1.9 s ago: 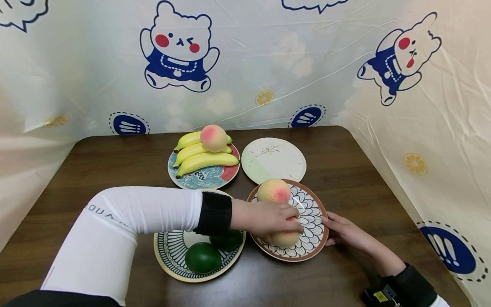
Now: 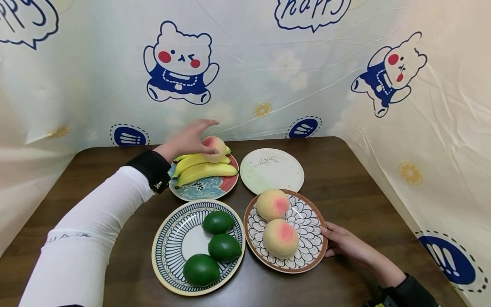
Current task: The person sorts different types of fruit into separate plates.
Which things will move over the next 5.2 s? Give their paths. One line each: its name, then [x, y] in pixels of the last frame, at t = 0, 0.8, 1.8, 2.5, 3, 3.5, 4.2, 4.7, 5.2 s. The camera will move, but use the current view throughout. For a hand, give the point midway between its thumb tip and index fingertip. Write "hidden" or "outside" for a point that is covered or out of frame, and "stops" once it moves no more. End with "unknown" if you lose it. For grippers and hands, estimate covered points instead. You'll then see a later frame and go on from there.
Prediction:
pink and yellow peach: [213, 149] [216, 151] [218, 128] [272, 146] [316, 183] [313, 222] [311, 221] [308, 222] [306, 222]
left hand: [216, 137] [220, 151] [225, 130] [280, 151] [324, 191] [321, 231] [320, 229] stops

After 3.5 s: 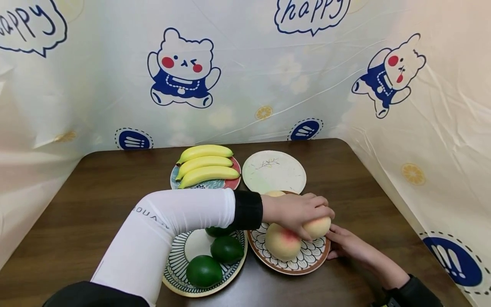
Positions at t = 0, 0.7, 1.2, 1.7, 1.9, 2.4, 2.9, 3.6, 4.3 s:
left hand: [322, 231] [322, 230] [319, 230] [319, 229] [319, 212] [222, 147] [202, 167] [213, 175] [212, 172]
right hand: [320, 231] [319, 230] [319, 229] [318, 230] [322, 225] [328, 181] [308, 169] [302, 169] [302, 170]

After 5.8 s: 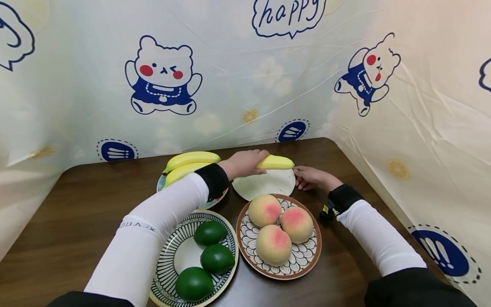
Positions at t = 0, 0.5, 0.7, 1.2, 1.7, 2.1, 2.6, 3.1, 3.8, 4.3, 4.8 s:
yellow banana: [265, 162] [270, 181] stops
yellow banana: [188, 170] [188, 170] [188, 170] [188, 170] [188, 170] [188, 170] [191, 168] [194, 175] [195, 176] [193, 177] [193, 141]
left hand: [265, 165] [270, 181] [271, 183] [265, 177] [223, 140] [198, 157] [190, 169] [192, 177] [194, 179] [192, 178] [195, 144]

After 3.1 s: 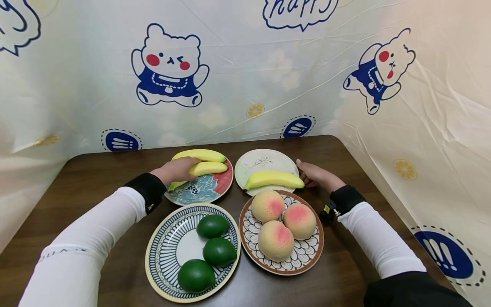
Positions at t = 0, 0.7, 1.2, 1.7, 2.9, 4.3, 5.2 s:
yellow banana: [199, 169] [200, 171] [197, 171] [199, 134] [265, 152] [269, 165] [268, 166]
left hand: [196, 171] [198, 173] [196, 172] [200, 137] [262, 152] [265, 164] [241, 121]

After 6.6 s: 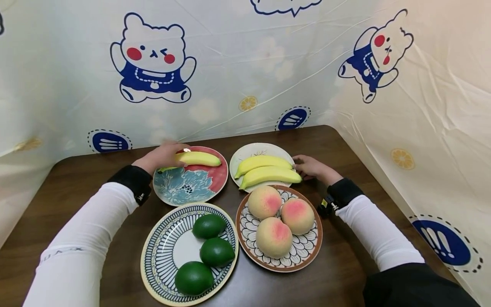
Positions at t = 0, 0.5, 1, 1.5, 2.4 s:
yellow banana: [193, 158] [193, 159] [189, 148] [218, 132] [255, 148]
left hand: [185, 157] [188, 161] [184, 150] [212, 137] [247, 149]

